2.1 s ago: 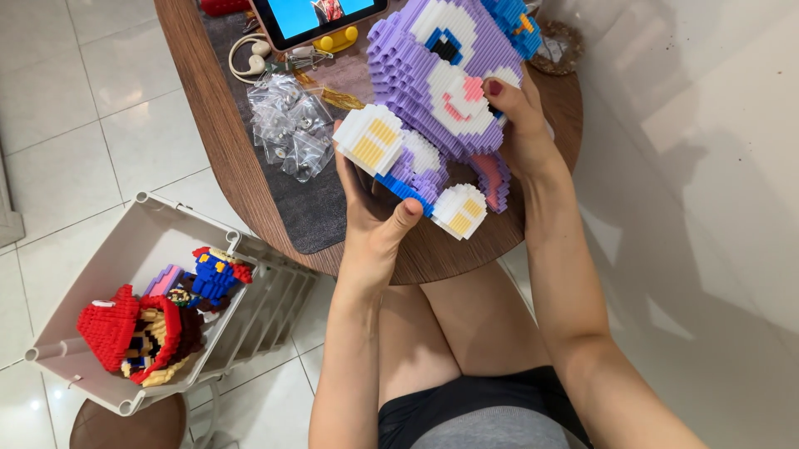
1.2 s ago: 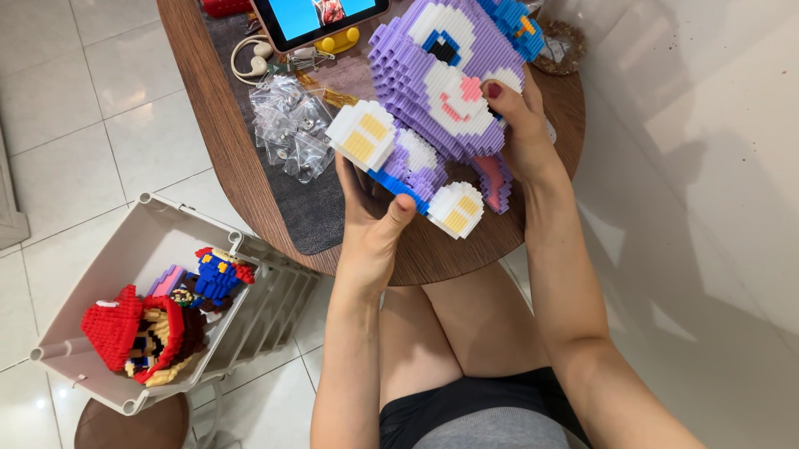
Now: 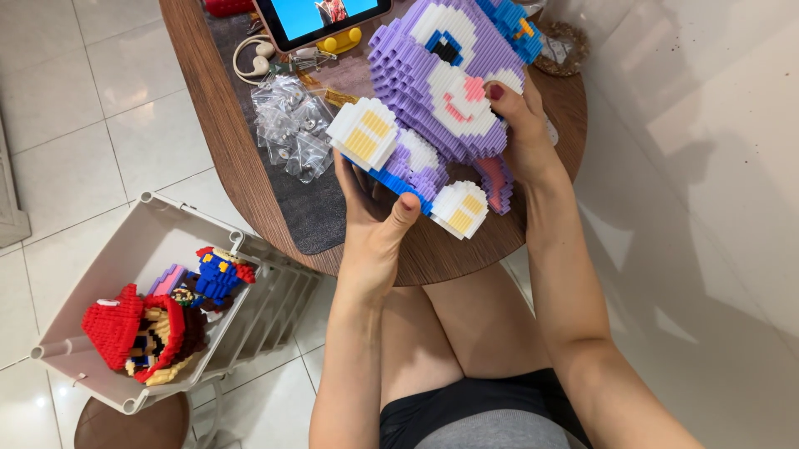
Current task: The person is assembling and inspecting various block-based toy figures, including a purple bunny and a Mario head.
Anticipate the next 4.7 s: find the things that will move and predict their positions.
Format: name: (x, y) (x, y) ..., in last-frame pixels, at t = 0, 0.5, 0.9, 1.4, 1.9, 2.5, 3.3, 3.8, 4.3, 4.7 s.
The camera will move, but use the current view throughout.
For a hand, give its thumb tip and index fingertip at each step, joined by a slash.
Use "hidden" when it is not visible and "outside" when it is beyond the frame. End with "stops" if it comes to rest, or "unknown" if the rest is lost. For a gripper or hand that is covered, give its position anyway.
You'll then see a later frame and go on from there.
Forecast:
purple block bunny figure: (434, 106) (435, 106) (430, 109) (428, 111) (428, 110) (425, 110) (424, 112) (421, 115) (428, 118) (430, 122)
left hand: (408, 200)/(342, 133) (411, 201)/(343, 130) (401, 208)/(341, 133) (400, 211)/(341, 131) (402, 209)/(338, 129) (396, 211)/(334, 130) (399, 212)/(331, 131) (383, 214)/(340, 137) (391, 217)/(333, 125) (411, 211)/(352, 133)

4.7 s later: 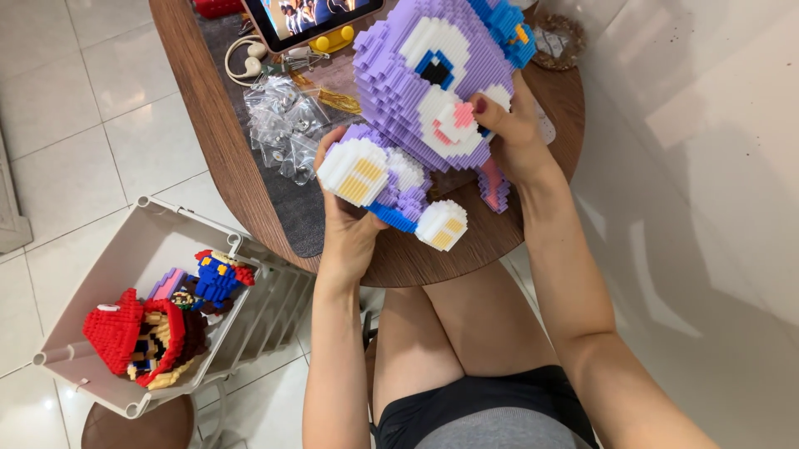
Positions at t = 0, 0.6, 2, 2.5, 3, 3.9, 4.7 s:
purple block bunny figure: (421, 120) (436, 120) (360, 142) (333, 172) (344, 171) (341, 168) (350, 180)
left hand: (403, 212)/(342, 132) (427, 230)/(355, 135) (360, 207)/(314, 157) (347, 290)/(319, 183) (374, 196)/(282, 145) (367, 194)/(265, 153) (368, 195)/(269, 158)
right hand: (481, 103)/(478, 55) (507, 104)/(476, 58) (397, 126)/(362, 30) (349, 192)/(329, 78) (357, 181)/(344, 73) (387, 161)/(355, 54) (375, 102)/(353, 70)

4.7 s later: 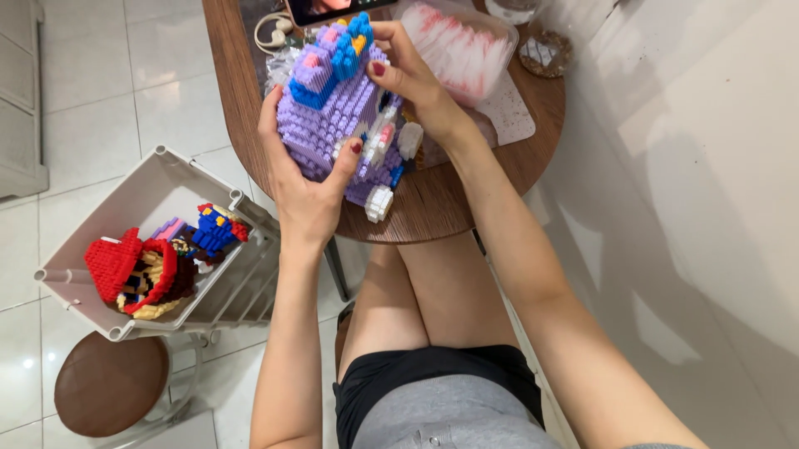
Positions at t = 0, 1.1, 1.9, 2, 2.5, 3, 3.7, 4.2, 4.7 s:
purple block bunny figure: (342, 122) (348, 135) (350, 140) (352, 141) (351, 143) (344, 149) stops
curved purple and pink block ear: (457, 144) (457, 144) (457, 147) (459, 146) outside (172, 57) (195, 67) (192, 73) (201, 73)
left hand: (356, 143)/(278, 93) (300, 136)/(282, 78) (330, 111)/(299, 65) (331, 115)/(301, 69) (327, 119)/(292, 71) (191, 89)/(134, 22) (202, 71)/(176, 48) (213, 75)/(173, 51) (227, 73)/(131, 12)
right hand: (373, 64)/(361, 38) (391, 107)/(381, 48) (456, 160)/(476, 140) (461, 162)/(480, 145) outside (222, 47)/(208, 1) (285, 58)/(258, 13) (281, 62)/(272, 31) (287, 61)/(279, 29)

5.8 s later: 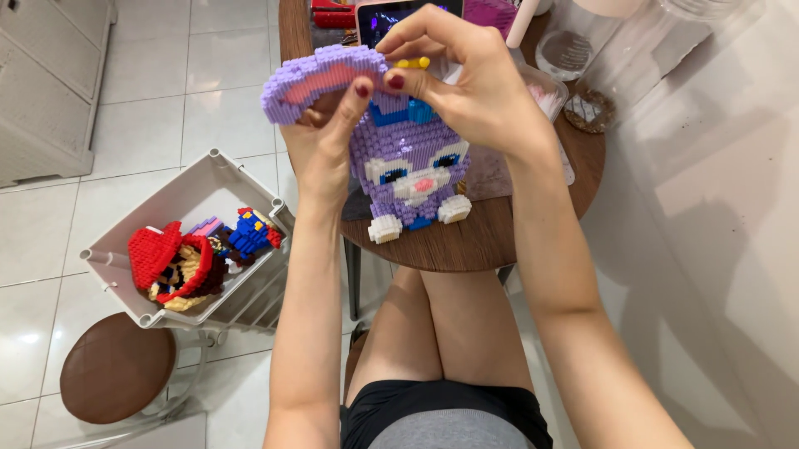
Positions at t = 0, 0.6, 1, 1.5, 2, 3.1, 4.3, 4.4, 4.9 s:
purple block bunny figure: (411, 162) (411, 162) (411, 162) (411, 162) (411, 162) (404, 176) stops
curved purple and pink block ear: (323, 77) (318, 95) stops
straight purple and pink block ear: (206, 227) (206, 227) (206, 227) (205, 227) (196, 182) (486, 9) (434, 31) stops
left hand: (358, 85)/(349, 68) (80, 215)/(82, 184) (148, 256)/(133, 250) (149, 257)/(140, 250) (157, 242)/(148, 233) (347, 156)/(320, 123) (394, 108)/(389, 81) (390, 103)/(387, 80) (395, 103)/(396, 90)
right hand: (389, 81)/(391, 52) (190, 255)/(168, 249) (212, 229)/(204, 224) (216, 226)/(206, 220) (221, 185)/(231, 182) (462, 59)/outside (421, 70)/(419, 34) (422, 73)/(420, 35) (421, 79)/(420, 42)

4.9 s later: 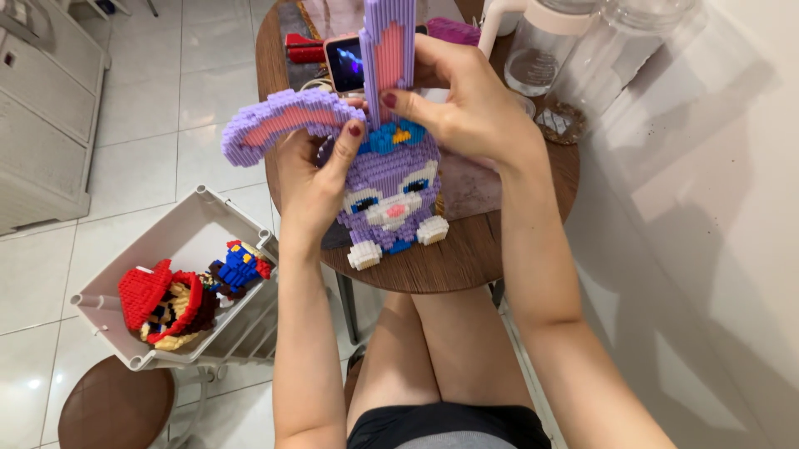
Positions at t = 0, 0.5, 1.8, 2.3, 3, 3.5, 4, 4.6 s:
purple block bunny figure: (387, 190) (391, 191) (386, 190) (379, 191) (355, 201) (336, 206) (238, 191) (177, 169)
curved purple and pink block ear: (291, 118) (295, 121) (300, 119) (291, 123) (253, 140) (217, 145) (49, 137) outside
straight purple and pink block ear: (390, 56) (395, 61) (401, 78) (387, 70) (348, 77) (312, 83) (188, 106) (102, 93)
left hand: (361, 122)/(364, 110) (357, 128)/(345, 150) (347, 195)/(331, 162) (334, 208)/(326, 179) (307, 229)/(320, 226) (284, 239)/(312, 226) (155, 230)/(194, 213) (80, 202)/(130, 184)
right hand: (384, 100)/(381, 66) (386, 74)/(384, 57) (410, 203)/(414, 117) (407, 206)/(418, 111) (383, 214)/(386, 156) (361, 219)/(355, 168) (248, 213)/(252, 157) (177, 188)/(196, 137)

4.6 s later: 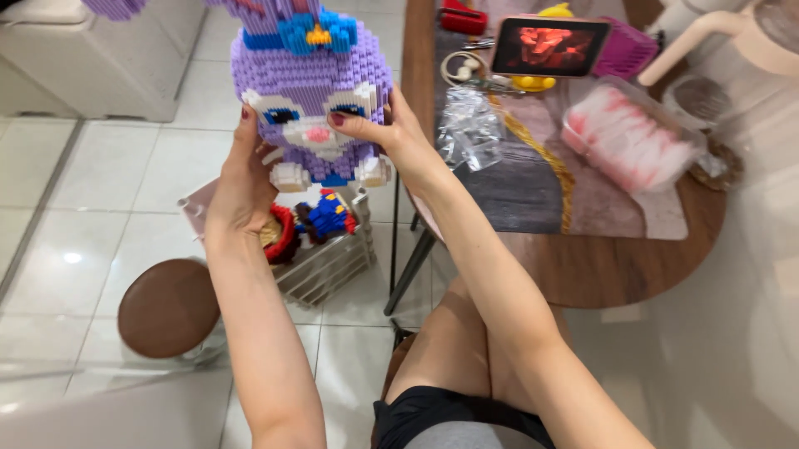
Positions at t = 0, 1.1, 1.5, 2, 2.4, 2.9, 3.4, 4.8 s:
purple block bunny figure: (315, 102) (449, 28) outside outside outside outside outside outside
curved purple and pink block ear: (137, 6) hidden hidden hidden hidden outside outside hidden
straight purple and pink block ear: (295, 6) hidden hidden hidden hidden outside outside hidden
block Mario head with red cap: (275, 233) (275, 233) (275, 233) (275, 233) (275, 233) (275, 233) (275, 233) (256, 222)
left hand: (247, 115)/(276, 107) (415, 32)/(419, 23) outside outside outside outside outside (267, 220)/(219, 182)
right hand: (341, 125)/(357, 76) (494, 49)/(492, 14) outside outside outside outside outside (271, 221)/(300, 200)

